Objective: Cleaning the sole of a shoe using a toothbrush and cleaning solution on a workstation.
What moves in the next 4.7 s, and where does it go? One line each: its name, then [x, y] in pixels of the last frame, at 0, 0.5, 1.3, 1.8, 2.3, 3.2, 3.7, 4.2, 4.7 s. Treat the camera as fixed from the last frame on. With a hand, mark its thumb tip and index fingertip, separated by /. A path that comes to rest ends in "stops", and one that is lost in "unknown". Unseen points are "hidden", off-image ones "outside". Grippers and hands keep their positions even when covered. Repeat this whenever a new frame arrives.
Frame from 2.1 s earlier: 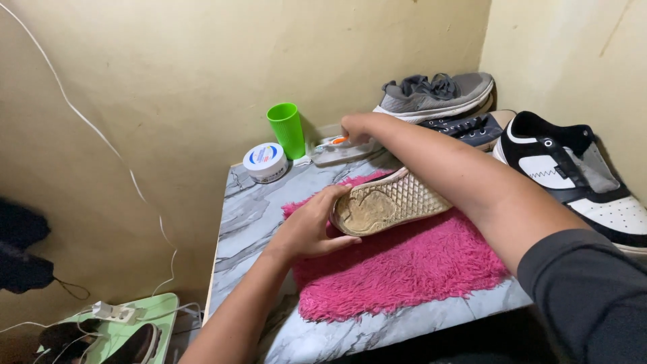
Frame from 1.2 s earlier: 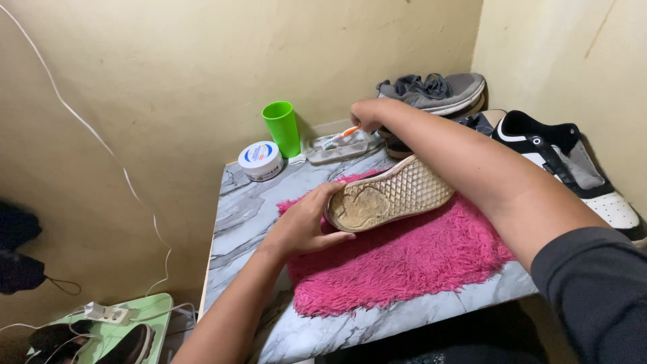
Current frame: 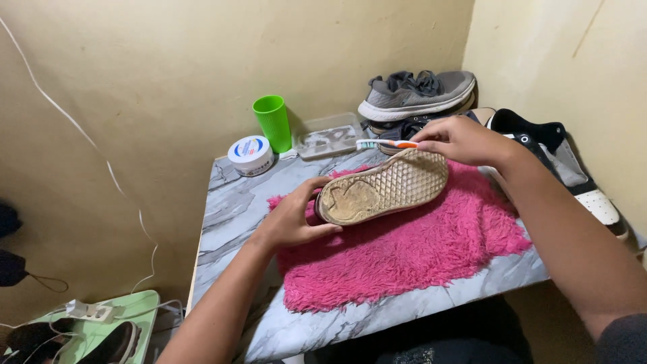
orange and white toothbrush: [402, 145] [422, 157] [416, 157] [419, 153] [422, 149] [420, 150] [419, 151] [415, 155] [405, 161]
right hand: [421, 147]/[412, 145] [431, 159]/[429, 153] [435, 158]/[422, 153] [432, 154]/[423, 148] [441, 142]/[430, 142] [437, 148]/[429, 144] [432, 152]/[426, 145] [427, 158]/[421, 151] [422, 164]/[412, 158]

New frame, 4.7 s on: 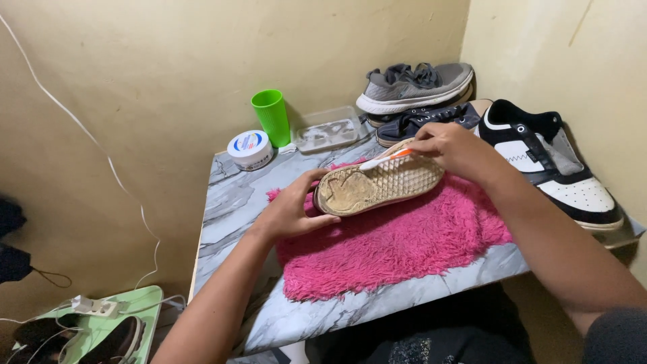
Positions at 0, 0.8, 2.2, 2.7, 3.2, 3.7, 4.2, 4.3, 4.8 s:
orange and white toothbrush: [402, 154] [405, 154] [416, 158] [417, 164] [425, 166] [427, 170] [425, 201] stops
right hand: [419, 157]/[409, 151] [420, 156]/[412, 151] [434, 155]/[419, 154] [437, 162]/[423, 158] [442, 166]/[427, 162] [439, 174]/[430, 169] [435, 213]/[436, 212] stops

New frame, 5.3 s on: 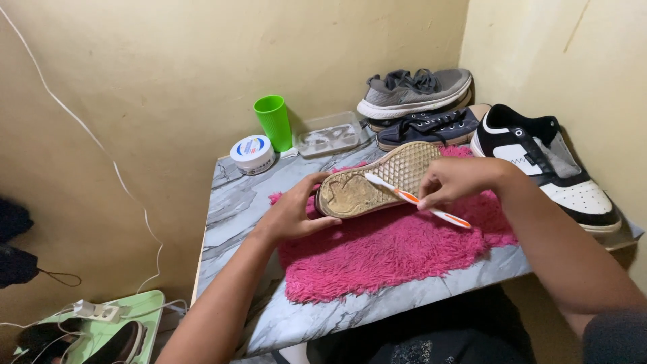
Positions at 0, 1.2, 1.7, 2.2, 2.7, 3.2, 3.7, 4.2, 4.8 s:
orange and white toothbrush: [414, 200] [426, 204] [412, 196] [407, 191] [402, 160] [383, 163] [378, 163] [373, 164] [388, 158]
right hand: [424, 208]/[429, 213] [433, 210]/[438, 218] [421, 203]/[428, 212] [419, 198]/[425, 209] [412, 159]/[408, 156] [395, 168]/[394, 158] [386, 163]/[384, 156] [381, 167]/[380, 161] [398, 161]/[397, 155]

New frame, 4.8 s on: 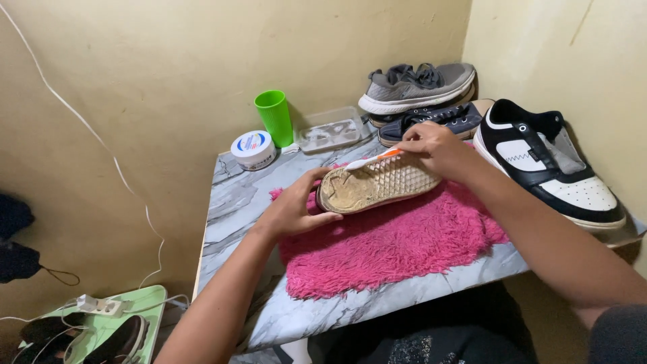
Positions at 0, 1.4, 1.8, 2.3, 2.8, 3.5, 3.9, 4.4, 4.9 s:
orange and white toothbrush: [390, 154] [351, 122] [338, 122] [340, 127] [344, 122] [355, 108] [353, 122] [363, 116] [393, 166]
right hand: [400, 157]/[399, 150] [366, 126]/[365, 128] [352, 122]/[349, 121] [352, 124]/[348, 126] [355, 117]/[350, 115] [362, 108]/[361, 107] [366, 121]/[363, 118] [376, 120]/[374, 120] [403, 166]/[398, 162]

